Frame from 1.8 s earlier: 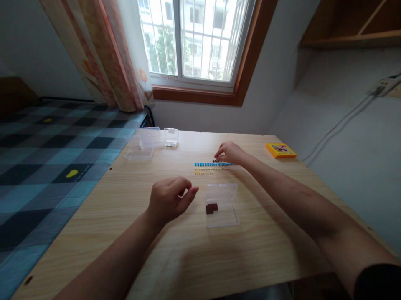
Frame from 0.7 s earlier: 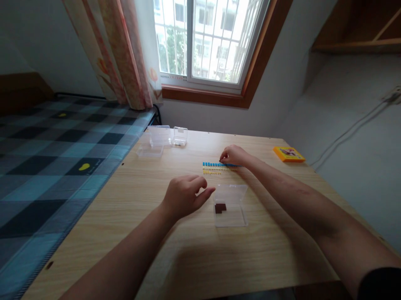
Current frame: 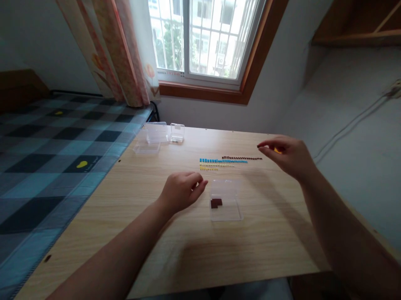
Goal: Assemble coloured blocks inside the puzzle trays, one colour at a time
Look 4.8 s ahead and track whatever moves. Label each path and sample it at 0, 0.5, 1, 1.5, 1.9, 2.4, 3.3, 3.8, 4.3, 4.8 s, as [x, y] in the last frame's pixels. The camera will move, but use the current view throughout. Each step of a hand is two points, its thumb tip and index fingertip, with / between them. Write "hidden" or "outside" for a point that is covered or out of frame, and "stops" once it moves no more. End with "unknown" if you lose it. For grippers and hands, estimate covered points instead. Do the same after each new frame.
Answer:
pair of small brown blocks: [258, 147] [227, 208] [223, 207] [224, 205] [225, 206] [228, 208] [224, 208] stops
left hand: [206, 182]/[199, 189] [210, 185]/[202, 188] [221, 212]/[219, 209] [222, 204]/[220, 206] [218, 203]/[219, 203] [224, 207]/[224, 207] [212, 184]/[215, 175] [211, 188]/[215, 176] [210, 188]/[216, 179] [210, 188]/[217, 179]
right hand: [258, 149]/[255, 149] [231, 208]/[228, 212] [227, 209]/[223, 211] [228, 207]/[225, 209] [230, 211]/[227, 214] [228, 207]/[224, 207] [227, 208]/[223, 210] [227, 210]/[224, 214] [229, 211]/[220, 213] [229, 212]/[221, 214]

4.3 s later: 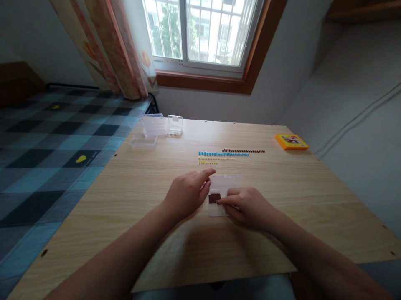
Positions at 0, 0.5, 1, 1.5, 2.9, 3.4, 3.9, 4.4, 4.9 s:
pair of small brown blocks: [219, 202] [219, 203] [225, 207] [224, 208] [219, 201] stops
right hand: [227, 206]/[218, 208] [227, 206]/[219, 209] [232, 207]/[225, 210] [234, 210]/[226, 213] [231, 207]/[226, 212] [229, 202]/[231, 210] [228, 202]/[229, 209] [228, 201]/[227, 208] [236, 200]/[227, 200]

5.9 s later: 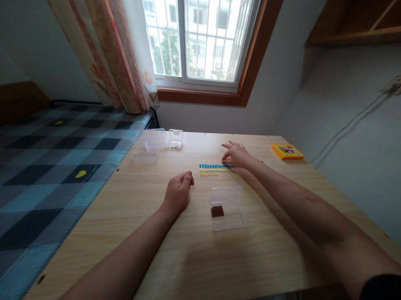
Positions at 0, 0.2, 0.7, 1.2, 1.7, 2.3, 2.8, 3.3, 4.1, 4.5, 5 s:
small brown block: [223, 162] [221, 161] [220, 156] [250, 214] [233, 218] [230, 217] [226, 208] [224, 207] [223, 206] [222, 206] [220, 206]
left hand: [190, 173]/[191, 186] [190, 173]/[191, 187] [190, 172]/[192, 186] [193, 174]/[193, 187] [194, 175]/[192, 187] [202, 190]/[200, 196] [212, 206]/[214, 208] [213, 207]/[214, 209] [212, 207]/[212, 211] [211, 207]/[212, 211] [207, 210]/[212, 205]
right hand: [223, 162]/[222, 162] [222, 160]/[220, 160] [222, 154]/[221, 156] [250, 214]/[246, 215] [235, 217]/[239, 224] [239, 220]/[233, 224] [232, 212]/[228, 215] [231, 212]/[227, 215] [231, 210]/[227, 214] [233, 210]/[229, 214] [241, 160]/[238, 161]

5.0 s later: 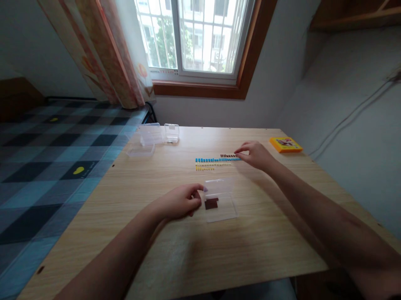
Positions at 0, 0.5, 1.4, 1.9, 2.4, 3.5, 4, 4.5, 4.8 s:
pair of thin brown blocks: [222, 156] [222, 156] [221, 150] [234, 211] [225, 205] [219, 202] stops
right hand: [237, 153]/[234, 154] [223, 155]/[223, 154] [223, 150]/[222, 151] [241, 206]/[234, 208] [230, 207]/[225, 209] [225, 205]/[224, 209] stops

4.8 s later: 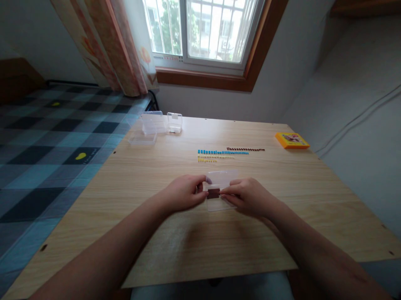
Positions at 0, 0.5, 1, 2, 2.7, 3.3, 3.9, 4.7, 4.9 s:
pair of thin brown blocks: [221, 194] [224, 195] [220, 192] [217, 191] stops
left hand: [206, 194]/[207, 192] [206, 194]/[208, 191] [206, 194]/[208, 191] [206, 189]/[205, 192] [203, 184]/[205, 187] [198, 183]/[205, 185] stops
right hand: [225, 197]/[224, 201] [230, 198]/[227, 203] [227, 196]/[224, 200] [231, 193]/[227, 197] [252, 156]/[249, 149] [264, 149]/[264, 139] [267, 150]/[265, 144] [262, 149]/[261, 147] [263, 150]/[262, 147]

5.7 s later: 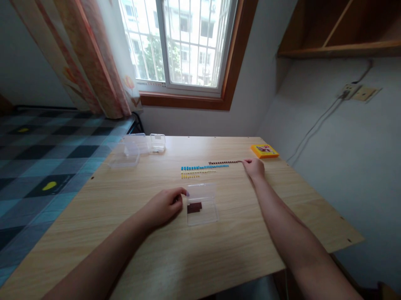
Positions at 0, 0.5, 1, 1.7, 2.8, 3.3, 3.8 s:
bunch of tiny brown blocks: [244, 161] [242, 160] [243, 162] [244, 164] [244, 166] [244, 167] [209, 214]
right hand: [243, 161]/[244, 161] [242, 161]/[242, 159] [243, 162]/[243, 159] [246, 165]/[245, 162] [245, 167]/[244, 167] [245, 167]/[244, 169] [213, 211]/[213, 217]

